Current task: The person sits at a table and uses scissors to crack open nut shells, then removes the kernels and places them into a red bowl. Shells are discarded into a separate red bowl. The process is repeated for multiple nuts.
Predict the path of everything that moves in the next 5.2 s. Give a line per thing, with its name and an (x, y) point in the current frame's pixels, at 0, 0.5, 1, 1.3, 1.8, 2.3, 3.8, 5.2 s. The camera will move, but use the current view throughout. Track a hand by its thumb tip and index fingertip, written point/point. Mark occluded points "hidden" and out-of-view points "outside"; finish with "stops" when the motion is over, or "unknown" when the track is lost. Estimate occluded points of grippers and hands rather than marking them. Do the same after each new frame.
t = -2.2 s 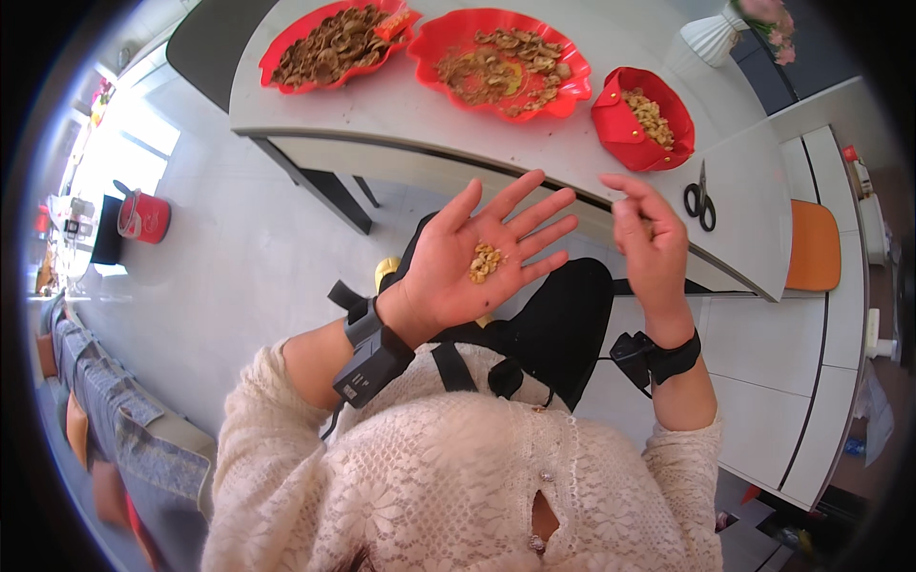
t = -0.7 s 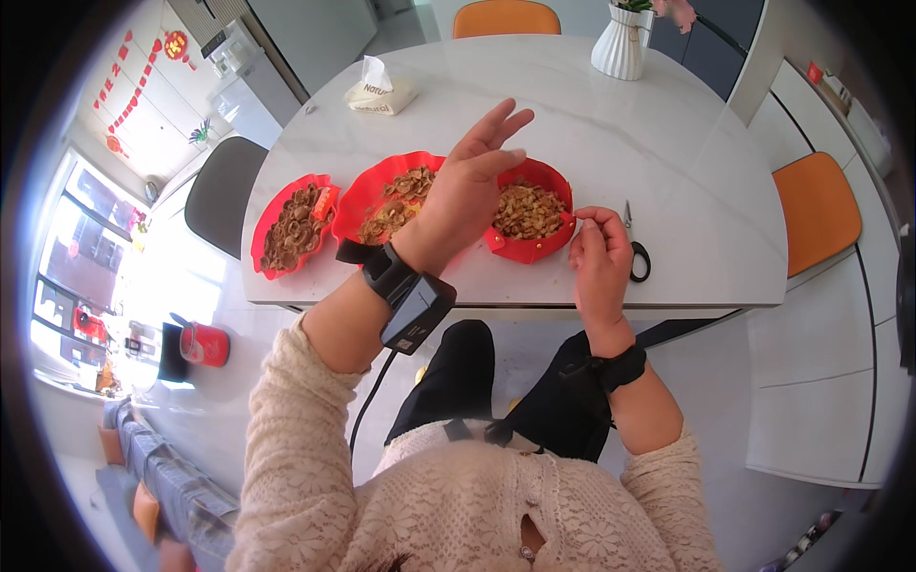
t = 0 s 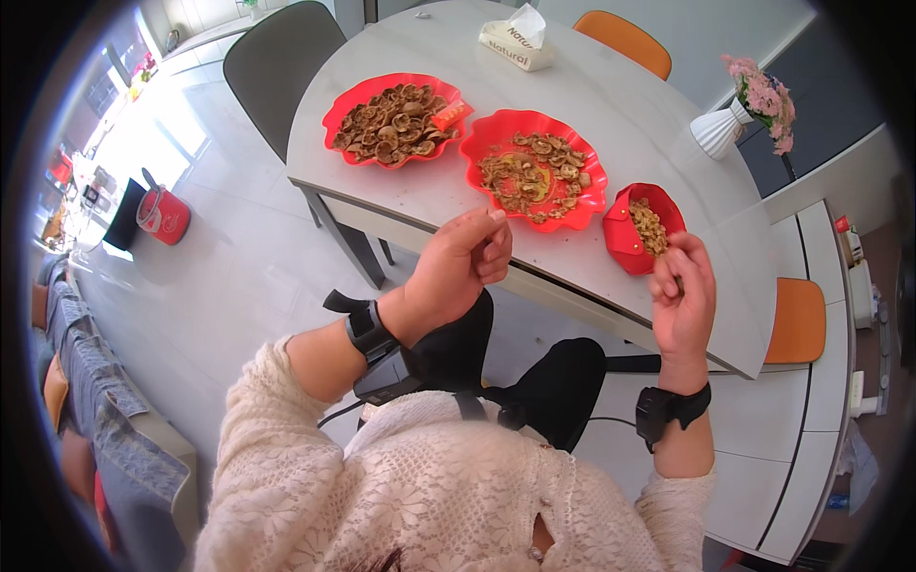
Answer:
left hand: (496, 212)/(491, 241) (403, 241)/(406, 269) (425, 252)/(425, 279) (441, 260)/(439, 285) (443, 261)/(443, 287) (445, 266)/(442, 290) (472, 244)/(468, 268) (534, 316)/(537, 324)
right hand: (679, 254)/(672, 240) (444, 118)/(435, 111) (559, 140)/(537, 133) (564, 185)/(545, 176) (577, 172)/(555, 155) (574, 156)/(557, 144) (578, 178)/(569, 165) (542, 324)/(540, 311)

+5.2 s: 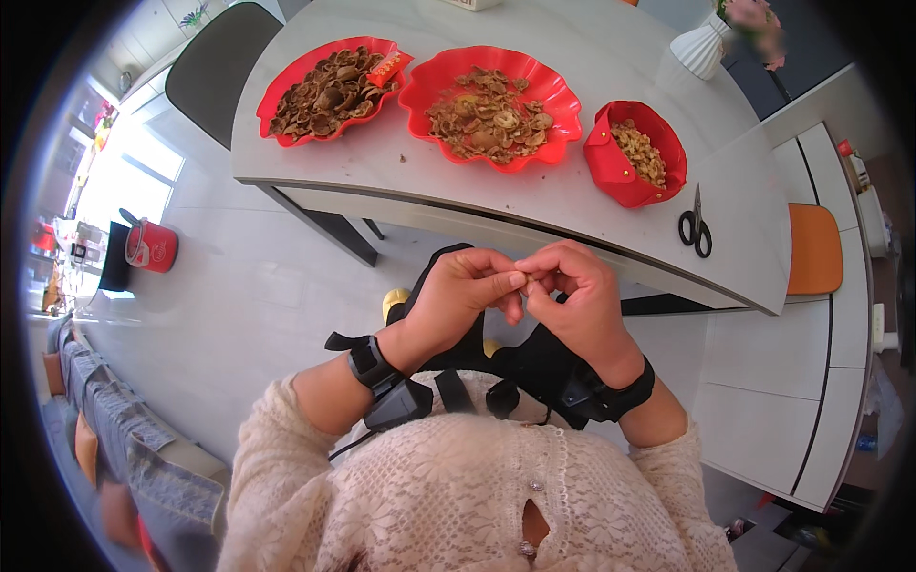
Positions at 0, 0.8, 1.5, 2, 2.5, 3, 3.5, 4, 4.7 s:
small walnut fragment: (521, 280) (549, 279) (522, 270) hidden hidden hidden hidden hidden hidden
left hand: (517, 272)/(523, 281) (536, 269)/(545, 278) (509, 258)/(520, 263) (345, 100)/(349, 103) (369, 79)/(366, 67) (489, 95)/(492, 93) (489, 92)/(495, 86) (495, 100)/(494, 90) (486, 98)/(481, 89)
right hand: (528, 280)/(523, 266) (555, 288)/(555, 274) (655, 218)/(656, 210) (677, 152)/(673, 134) (698, 197)/(700, 186) (683, 200)/(686, 190) stops

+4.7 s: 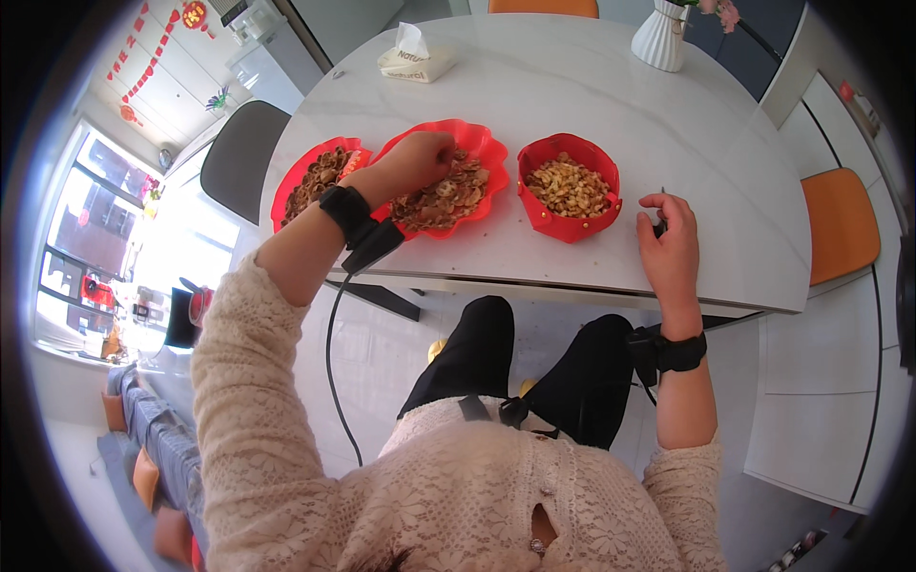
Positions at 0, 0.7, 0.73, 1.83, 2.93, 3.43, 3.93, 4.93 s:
black-handled scissors: (660, 223) (660, 223) (660, 223) (660, 223) hidden hidden (537, 368) (527, 379)
cracked walnut shell piece: hidden hidden hidden hidden (407, 210) (539, 382) (510, 368) (506, 357)
left hand: (446, 167)/(441, 160) (549, 163)/(555, 161) (548, 164)/(556, 163) (442, 201)/(458, 178) (433, 217)/(439, 216) (555, 413)/(566, 385) (527, 382)/(529, 377) (499, 363)/(525, 342)
right hand: (644, 217)/(649, 205) (644, 217)/(648, 207) (644, 217)/(648, 206) (645, 220)/(651, 206) (696, 235)/(686, 222) (592, 334)/(580, 326) (524, 373)/(513, 369) (513, 362)/(501, 381)

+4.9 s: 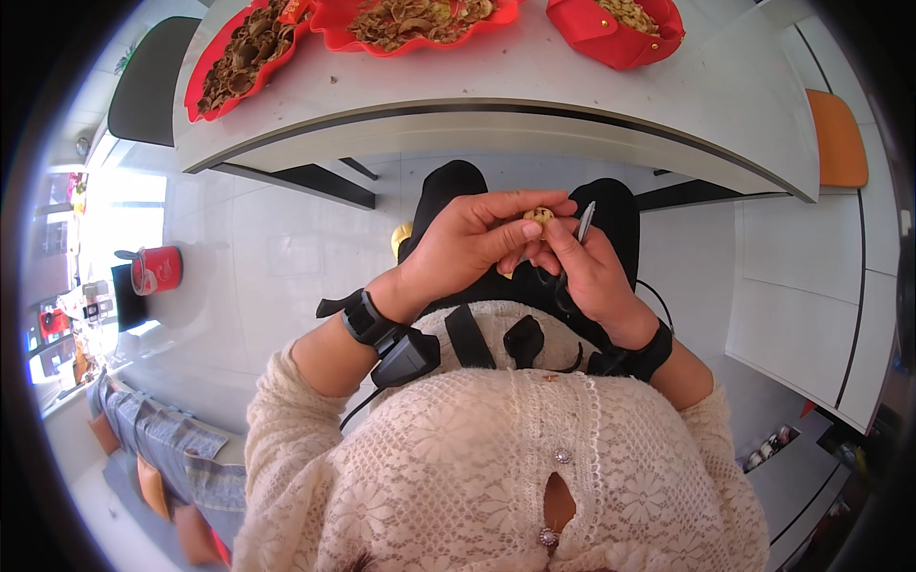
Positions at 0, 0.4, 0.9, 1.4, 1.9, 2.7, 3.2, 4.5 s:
black-handled scissors: (578, 243) (574, 239) (548, 224) (537, 218) (561, 227) (581, 222) (580, 221) (557, 250)
cracked walnut shell piece: (540, 216) (542, 212) (527, 194) (510, 200) (532, 204) (529, 206) (517, 194) (491, 202)
rounded walnut half: hidden hidden hidden (499, 181) (494, 206) hidden hidden (474, 230)
left hand: (537, 223)/(563, 194) (537, 206)/(562, 195) (509, 168)/(543, 173) (481, 157)/(525, 161) (514, 216)/(539, 196) (516, 209)/(540, 191) (504, 187)/(534, 186) (477, 184)/(517, 189)
right hand: (550, 223)/(530, 251) (550, 219)/(528, 244) (514, 206)/(495, 221) (502, 216)/(496, 237) (533, 203)/(513, 241) (553, 188)/(546, 223) (556, 192)/(540, 226) (571, 270)/(547, 237)

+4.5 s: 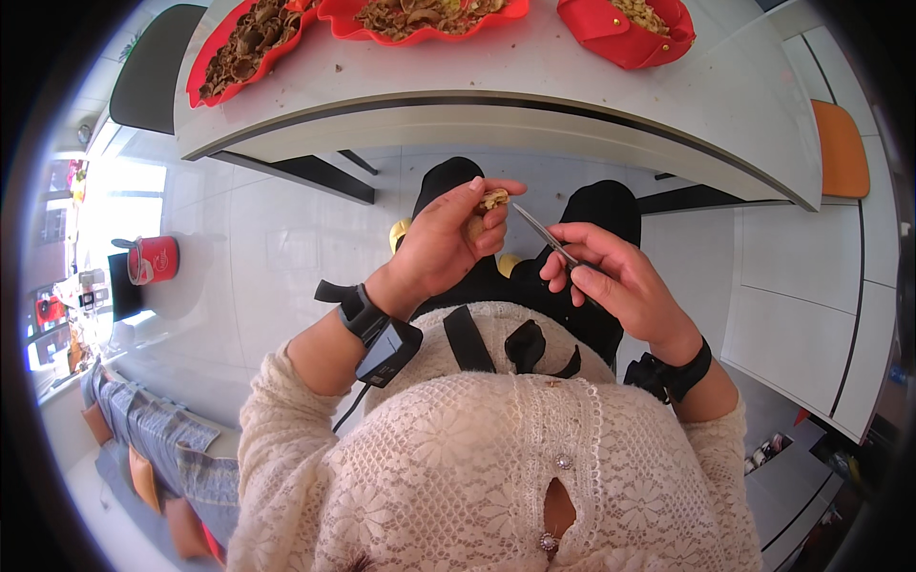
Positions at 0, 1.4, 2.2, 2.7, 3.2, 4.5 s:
left hand: (480, 179)/(521, 186) (492, 192)/(526, 207) (492, 192)/(524, 212) (488, 178)/(526, 206) (488, 181)/(529, 207) (490, 176)/(532, 188)
right hand: (574, 269)/(550, 236) (556, 260)/(539, 238) (554, 246)/(534, 239) (550, 251)/(535, 239) (556, 251)/(534, 238) (578, 254)/(553, 237)

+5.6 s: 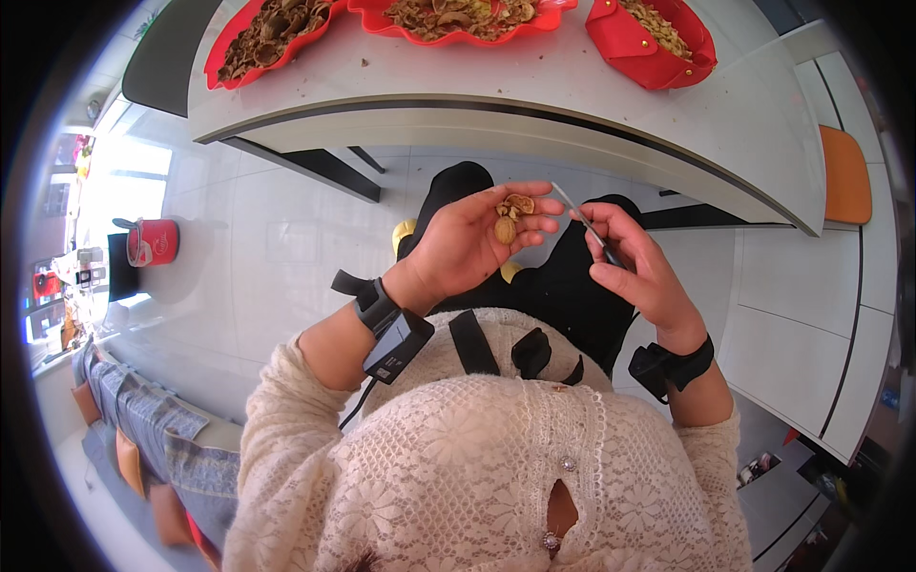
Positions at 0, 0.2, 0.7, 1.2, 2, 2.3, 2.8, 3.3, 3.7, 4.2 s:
black-handled scissors: (597, 236) (627, 232) (592, 219) (613, 218) (690, 213) (563, 247) (640, 244) (678, 268) (701, 269) (706, 265)
cracked walnut shell piece: (521, 204) (537, 209) (548, 216) (570, 197) (709, 111) stops
rounded walnut half: (505, 229) (515, 235) (522, 242) (520, 239) (508, 232) (514, 230) (598, 229) (651, 241) (682, 237) (688, 232)
few walnut kernel bits: (505, 210) (520, 216) (531, 222) (530, 220) (526, 204) (525, 192) (525, 190) (543, 54) outside hidden
left hand: (500, 182)/(548, 187) (514, 189)/(562, 190) (521, 195)/(569, 199) (523, 194)/(573, 193) (500, 151)/(577, 162) (501, 150)/(576, 162) (520, 150)/(575, 137) (548, 19)/(594, 2) outside outside
right hand: (586, 265)/(575, 222) (585, 248)/(583, 220) (569, 219)/(576, 208) (591, 202)/(595, 200) (662, 169)/(663, 152) (531, 255)/(530, 216) (588, 243)/(595, 212) (639, 256)/(650, 224) (670, 250)/(682, 224) (678, 243)/(690, 220)

